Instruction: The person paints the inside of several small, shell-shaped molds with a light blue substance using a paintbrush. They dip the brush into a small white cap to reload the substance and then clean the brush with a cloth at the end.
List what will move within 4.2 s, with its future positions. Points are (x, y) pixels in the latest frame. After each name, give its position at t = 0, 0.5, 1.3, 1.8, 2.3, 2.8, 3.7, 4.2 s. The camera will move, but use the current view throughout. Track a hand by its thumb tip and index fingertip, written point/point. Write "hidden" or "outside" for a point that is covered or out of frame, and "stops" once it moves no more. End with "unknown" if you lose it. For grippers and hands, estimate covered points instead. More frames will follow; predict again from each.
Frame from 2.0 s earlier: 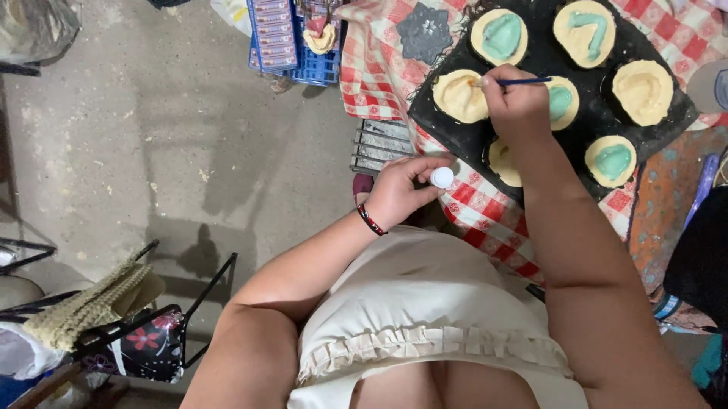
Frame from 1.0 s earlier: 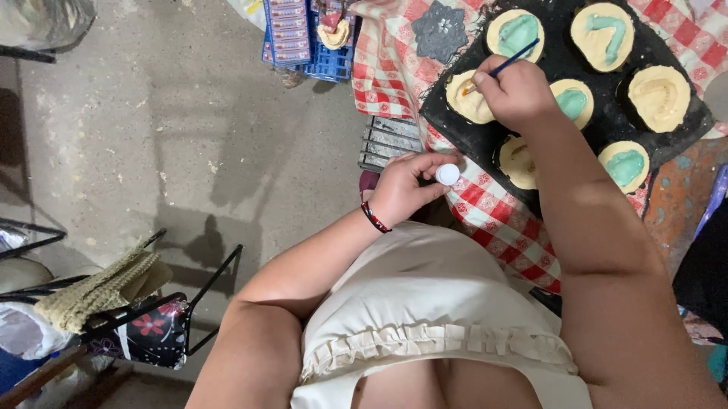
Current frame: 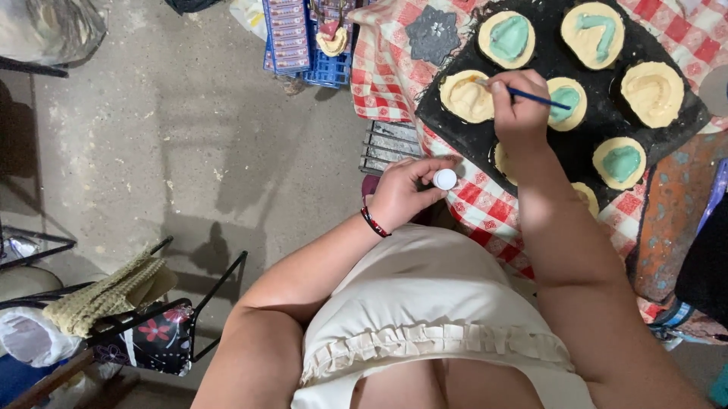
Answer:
blue-handled paintbrush: (522, 94) (513, 105) (560, 72) (520, 80) (508, 79) (498, 58) (523, 77) (548, 59)
right hand: (498, 82)/(489, 82) (494, 91)/(489, 91) (537, 66)/(528, 74) (499, 82)/(499, 82) (491, 83)/(493, 88) (487, 73)/(493, 75) (495, 90)/(487, 101) (518, 69)/(511, 76)

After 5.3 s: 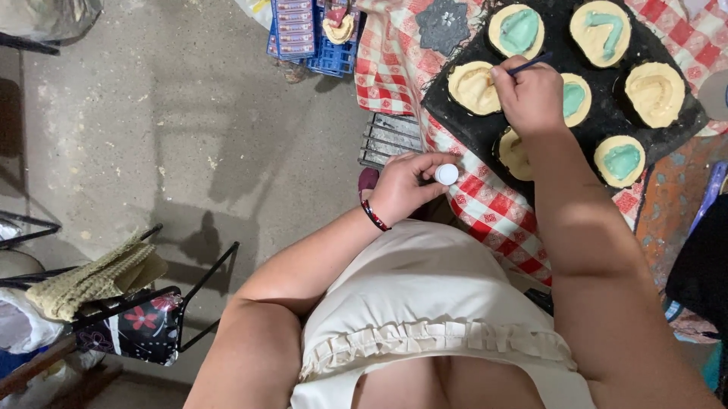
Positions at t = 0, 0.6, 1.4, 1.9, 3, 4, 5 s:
blue-handled paintbrush: (518, 69) (509, 80) (511, 93) (561, 60) (569, 42) (563, 10) (558, 150)
small white bottle cap: (446, 174) (446, 173) (447, 174) (451, 173) (455, 152) (457, 151) (473, 122)
left hand: (449, 187)/(454, 162) (448, 186)/(453, 161) (448, 185)/(457, 160) (450, 187)/(459, 161) (457, 167)/(463, 140) (457, 165)/(465, 139) (473, 140)/(477, 109)
right hand: (498, 68)/(501, 75) (493, 78)/(496, 87) (487, 94)/(479, 98) (533, 68)/(523, 77) (546, 32)/(539, 32) (546, 13)/(537, 22) (516, 132)/(505, 131)

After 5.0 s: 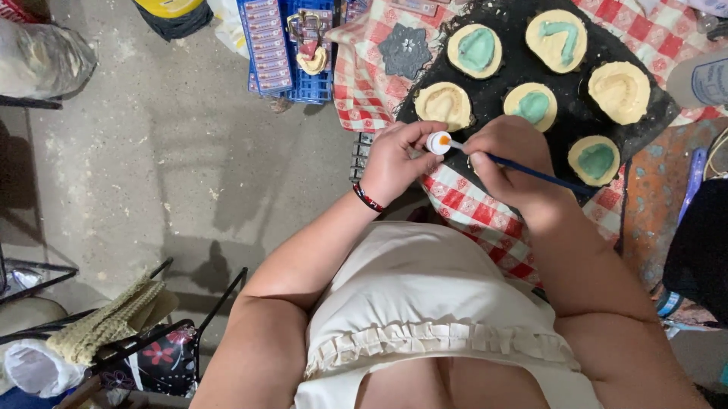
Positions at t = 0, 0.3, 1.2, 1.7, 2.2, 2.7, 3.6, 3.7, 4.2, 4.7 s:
blue-handled paintbrush: (515, 166) (525, 136) (537, 26) outside outside (537, 36) (501, 34) (502, 35) (499, 37) (486, 8)
small white bottle cap: (439, 142) (431, 135) (417, 148) (421, 151) (417, 152) (424, 156) (417, 159) stops
left hand: (442, 158)/(442, 129) (438, 154)/(432, 124) (421, 164)/(419, 137) (425, 165)/(424, 140) (420, 167)/(421, 141) (429, 170)/(428, 145) (421, 173)/(422, 147) stops
right hand: (473, 153)/(465, 151) (482, 128)/(465, 136) (505, 18)/(497, 24) (496, 8)/(491, 14) outside/(496, 5) (507, 46)/(500, 61) (488, 37)/(481, 47) (492, 35)/(486, 46) (490, 35)/(488, 50) (463, 22)/(460, 33)

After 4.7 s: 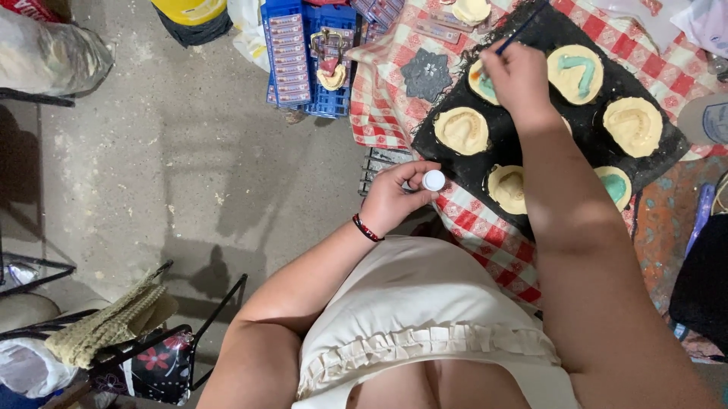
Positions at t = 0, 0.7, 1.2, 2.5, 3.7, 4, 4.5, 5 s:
blue-handled paintbrush: (508, 39) (539, 116) (656, 33) (654, 42) (574, 208) (601, 186) (694, 60) (666, 45)
small white bottle cap: (433, 181) (440, 182) (442, 185) (474, 192) (505, 174) (503, 175) (483, 178) (485, 179)
left hand: (435, 193)/(438, 168) (442, 199)/(442, 171) (445, 199)/(447, 176) (479, 207)/(482, 181) (507, 187)/(512, 157) (510, 189)/(508, 160) (489, 193)/(487, 172) (491, 193)/(488, 171)
right hand: (486, 51)/(482, 61) (515, 99)/(516, 108) (628, 30)/(615, 43) (635, 45)/(633, 64) (523, 187)/(521, 185) (551, 171)/(532, 173) (652, 56)/(640, 65) (621, 53)/(608, 61)

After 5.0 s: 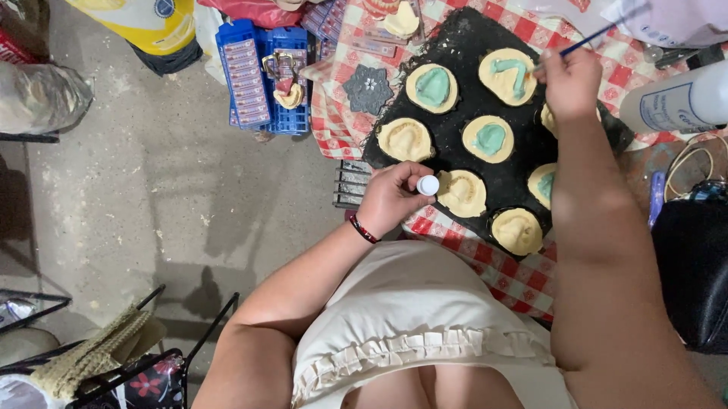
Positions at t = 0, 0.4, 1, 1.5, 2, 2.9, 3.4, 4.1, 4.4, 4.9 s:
blue-handled paintbrush: (588, 41) (561, 52) (533, 37) (578, 25) (580, 129) (683, 400) (680, 353) outside outside outside
small white bottle cap: (428, 185) (428, 184) (423, 184) (420, 186) (439, 186) (591, 292) (593, 273) (570, 195) (576, 192) (601, 188)
left hand: (435, 199)/(429, 178) (434, 198)/(429, 177) (430, 199)/(425, 177) (428, 200)/(422, 179) (441, 201)/(443, 177) (591, 310)/(613, 280) (592, 285)/(608, 266) (570, 210)/(571, 190) (577, 215)/(573, 188) (597, 210)/(601, 184)
right hand: (549, 52)/(538, 60) (530, 55)/(523, 62) (501, 48)/(498, 52) (560, 29)/(551, 45) (554, 114)/(548, 117) (638, 347)/(617, 333) (648, 312)/(617, 301) outside outside outside

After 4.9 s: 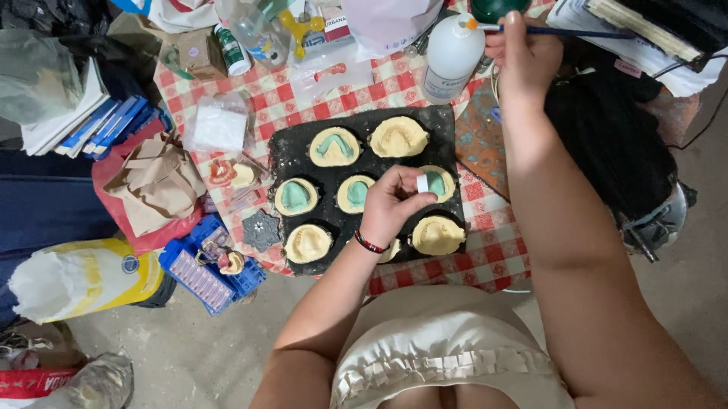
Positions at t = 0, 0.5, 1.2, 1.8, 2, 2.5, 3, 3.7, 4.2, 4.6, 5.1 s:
blue-handled paintbrush: (552, 31) (483, 47) (478, 52) (484, 50) (482, 52) (467, 64) (224, 367) outside outside outside outside
small white bottle cap: (423, 183) (456, 30) hidden hidden hidden hidden hidden hidden hidden hidden hidden
left hand: (434, 199)/(423, 179) (465, 47)/(451, 27) (451, 65)/(470, 55) (474, 28)/(457, 18) (463, 35)/(457, 24) (301, 358)/(302, 335) outside outside outside outside outside
right hand: (513, 16)/(493, 26) (457, 51)/(489, 32) (444, 65)/(480, 45) (448, 61)/(484, 44) (448, 66)/(481, 40) (455, 57)/(466, 46) (221, 379)/(210, 381) outside outside outside outside

